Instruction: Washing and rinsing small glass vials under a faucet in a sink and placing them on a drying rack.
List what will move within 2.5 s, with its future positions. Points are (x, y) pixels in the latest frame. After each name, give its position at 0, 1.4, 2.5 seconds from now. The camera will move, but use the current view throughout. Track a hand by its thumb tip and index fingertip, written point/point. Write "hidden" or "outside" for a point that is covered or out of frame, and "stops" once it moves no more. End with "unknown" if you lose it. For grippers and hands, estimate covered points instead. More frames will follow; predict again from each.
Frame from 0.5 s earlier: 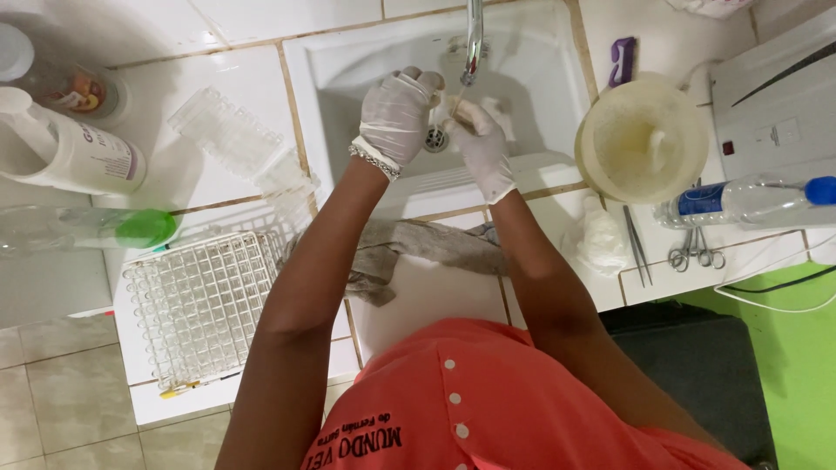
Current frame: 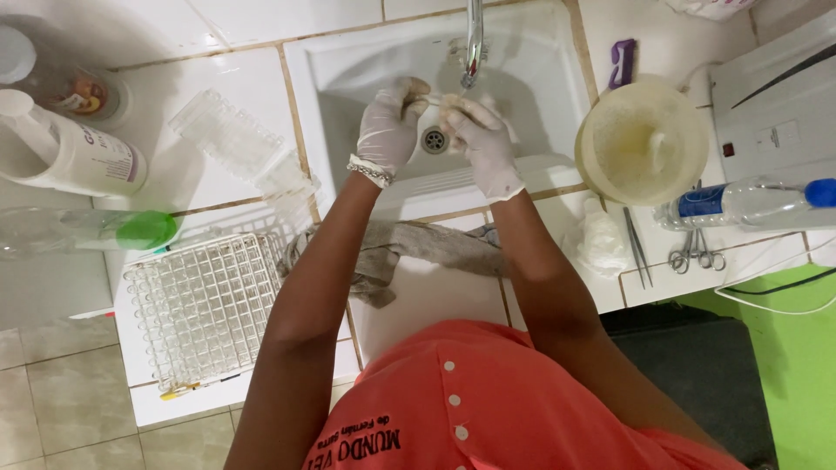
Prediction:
small clear glass vial: (432, 101) (448, 111) (453, 108)
left hand: (418, 104)/(427, 91) (440, 122)/(448, 120) (460, 110)/(461, 92)
right hand: (446, 114)/(451, 100) (457, 100)/(455, 88) (458, 115)/(452, 102)

